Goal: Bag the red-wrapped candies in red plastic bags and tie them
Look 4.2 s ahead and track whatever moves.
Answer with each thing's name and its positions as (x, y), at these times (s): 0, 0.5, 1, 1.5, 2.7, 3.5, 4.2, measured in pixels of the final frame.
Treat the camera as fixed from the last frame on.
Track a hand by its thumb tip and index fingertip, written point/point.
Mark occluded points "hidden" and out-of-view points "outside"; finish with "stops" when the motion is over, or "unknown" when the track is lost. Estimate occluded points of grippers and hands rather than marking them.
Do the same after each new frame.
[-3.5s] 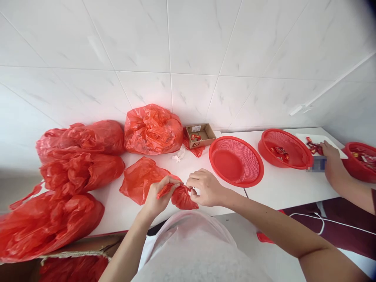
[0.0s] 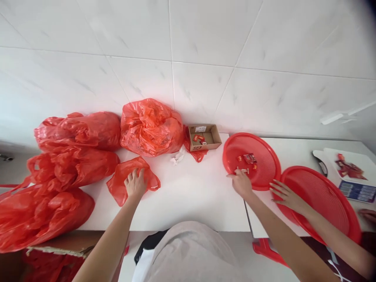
small red plastic bag: (133, 179) (144, 194) (152, 208) (162, 221) (175, 211) (173, 216) (180, 213)
red plastic colander basket: (251, 161) (226, 179) stops
red candy packet: hidden (221, 189) (221, 189) (221, 189) (197, 194) (183, 208) (183, 208)
red candy packet: hidden (216, 200) (216, 200) (216, 200) (216, 200) (216, 200) (218, 186)
left hand: (145, 178)/(143, 169) (148, 185)/(148, 193) (143, 210)/(149, 206) (141, 210)/(148, 209) (155, 205)/(159, 191) (157, 215)/(158, 197) (163, 217)/(160, 197)
right hand: (236, 178)/(228, 175) (189, 204)/(182, 200) (137, 238)/(124, 232) (189, 201)/(185, 193) (200, 189)/(194, 191) (194, 194)/(191, 189) (215, 181)/(217, 177)

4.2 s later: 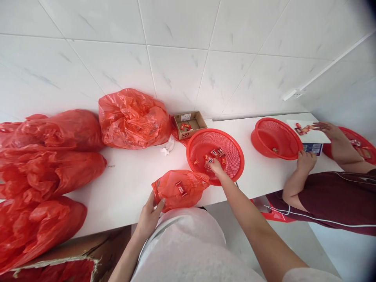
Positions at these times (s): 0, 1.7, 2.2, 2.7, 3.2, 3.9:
red candy packet: (209, 163) (175, 193) stops
small red-and-gold candy: (196, 162) (196, 162) (196, 162) (197, 161) (187, 169) (172, 188)

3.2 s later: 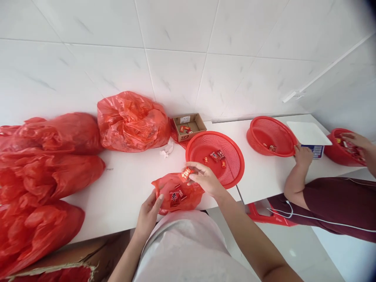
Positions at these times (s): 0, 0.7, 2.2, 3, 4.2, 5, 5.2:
small red-and-gold candy: (186, 173) (170, 193) hidden hidden hidden hidden hidden
small red-and-gold candy: (206, 160) (206, 160) (199, 163) hidden hidden hidden hidden
small red-and-gold candy: (224, 164) (224, 164) (224, 164) (221, 160) (195, 164) hidden hidden
left hand: (163, 193)/(165, 185) (167, 197)/(171, 197) (159, 199)/(158, 191) (159, 198)/(159, 193) (153, 196)/(154, 192) (154, 195)/(148, 186) (154, 195)/(149, 187)
right hand: (189, 176)/(184, 166) (174, 187)/(178, 197) (201, 161)/(199, 156) (218, 160)/(216, 156) (194, 163)/(196, 164) (213, 158)/(214, 152) (211, 161)/(212, 158)

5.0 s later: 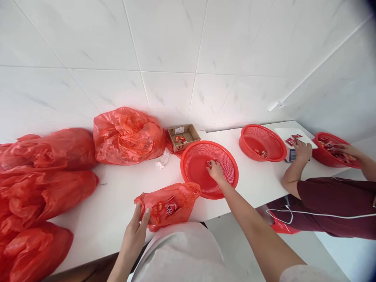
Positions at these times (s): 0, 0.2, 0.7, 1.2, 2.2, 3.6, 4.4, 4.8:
small red plastic bag: (169, 205) (169, 205) (169, 205) (167, 208) (168, 209) (153, 237) (146, 235) (153, 229)
red candy packet: (210, 164) (208, 169) (198, 175) (159, 218) (159, 218) hidden hidden hidden
red candy packet: (216, 164) (216, 164) (216, 164) (216, 164) (186, 182) hidden hidden hidden
left hand: (149, 209)/(143, 200) (149, 209)/(144, 201) (151, 209)/(146, 200) (152, 211)/(145, 201) (152, 212)/(143, 200) (159, 227)/(161, 231) (144, 211)/(151, 221) (144, 233)/(152, 230)
right hand: (208, 167)/(209, 161) (207, 170)/(207, 167) (200, 167)/(192, 165) (189, 174)/(185, 172) (191, 182)/(188, 177) (142, 240)/(136, 231) (160, 225)/(157, 221) (156, 206)/(145, 203)

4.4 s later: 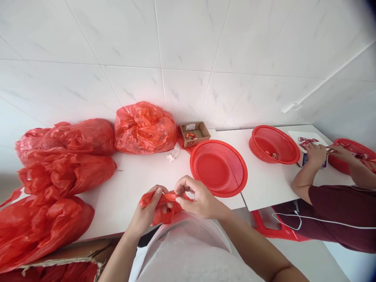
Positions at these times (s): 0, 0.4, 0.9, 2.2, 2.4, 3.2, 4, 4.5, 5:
small red plastic bag: (166, 208) (169, 206) (171, 195) (159, 184) (162, 186) (159, 202) (144, 207) hidden hidden
left hand: (163, 189)/(168, 199) (161, 209)/(168, 207) (155, 194)/(164, 184) (156, 186)/(145, 196) (157, 191)/(148, 197) (156, 190)/(156, 186) (131, 203)/(132, 207) unknown
right hand: (179, 200)/(176, 196) (172, 187)/(162, 183) (179, 169)/(181, 178) (169, 185)/(170, 182) (171, 186)/(169, 183) (162, 186)/(159, 185) (159, 202)/(158, 203) (170, 198)/(171, 200) (172, 196)/(172, 200)

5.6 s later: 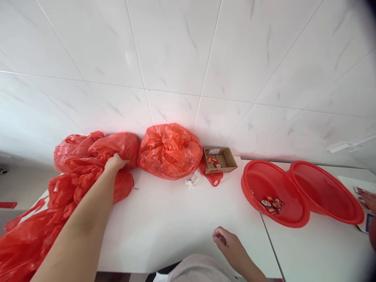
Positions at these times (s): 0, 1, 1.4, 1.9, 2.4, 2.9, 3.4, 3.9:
large red bag stuffed with bags: (116, 150) (154, 186) (160, 210) (159, 205) (158, 201) (154, 200) stops
small red plastic bag: hidden hidden (111, 239) (111, 239) (127, 263) (139, 265) (187, 260) (228, 235)
left hand: (130, 151)/(124, 148) (151, 220)/(150, 224) (162, 242)/(162, 246) (149, 261)/(155, 246) (128, 272)/(128, 259) (139, 259)/(142, 247) (179, 238)/(182, 238) (177, 229)/(178, 230)
right hand: (216, 236)/(216, 242) (214, 240)/(213, 246) (180, 246)/(181, 212) unknown

